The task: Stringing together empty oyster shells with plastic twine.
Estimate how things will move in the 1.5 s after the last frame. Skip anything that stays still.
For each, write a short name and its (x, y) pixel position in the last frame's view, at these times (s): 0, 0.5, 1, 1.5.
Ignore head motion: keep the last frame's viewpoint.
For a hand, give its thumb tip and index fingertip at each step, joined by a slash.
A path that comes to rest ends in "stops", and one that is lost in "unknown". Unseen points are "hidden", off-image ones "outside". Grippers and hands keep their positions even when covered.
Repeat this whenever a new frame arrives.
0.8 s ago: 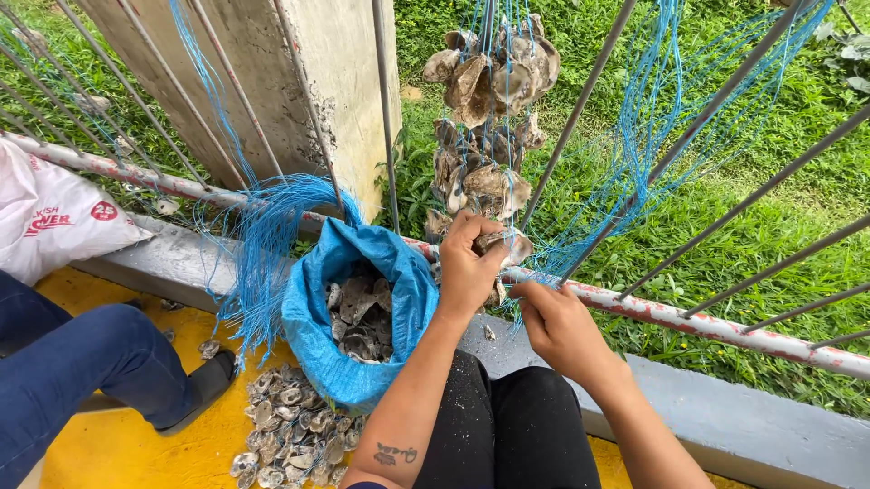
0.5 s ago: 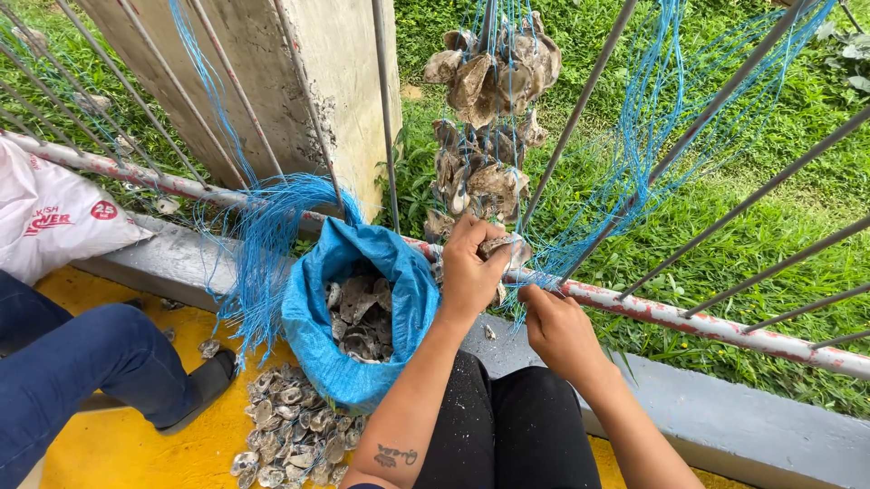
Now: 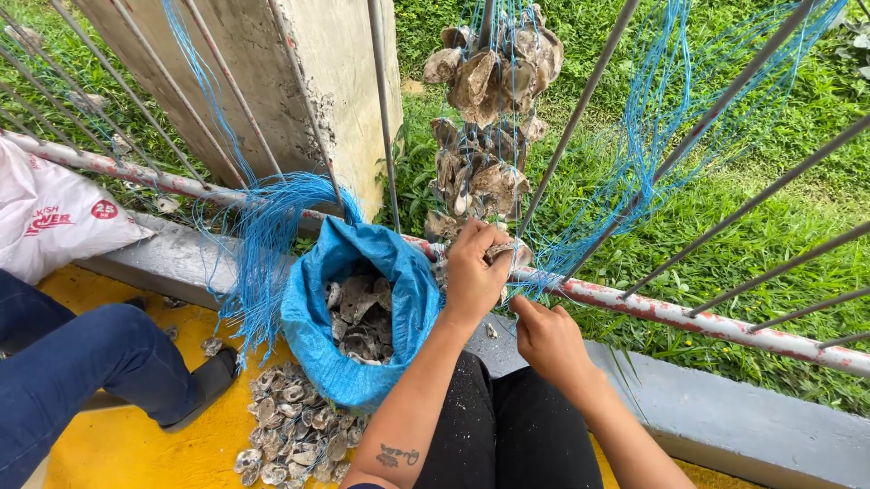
grey oyster shell: (508, 253) (513, 244) (517, 229) (512, 226)
strand of blue plastic twine: (514, 289) (520, 284) (521, 268) (520, 269)
left hand: (510, 251)/(505, 242) (521, 242)/(510, 232) (523, 227)/(516, 218) (516, 227)/(509, 219)
right hand: (524, 320)/(517, 311) (535, 311)/(527, 299) (532, 288)/(525, 276) (529, 293)/(525, 281)

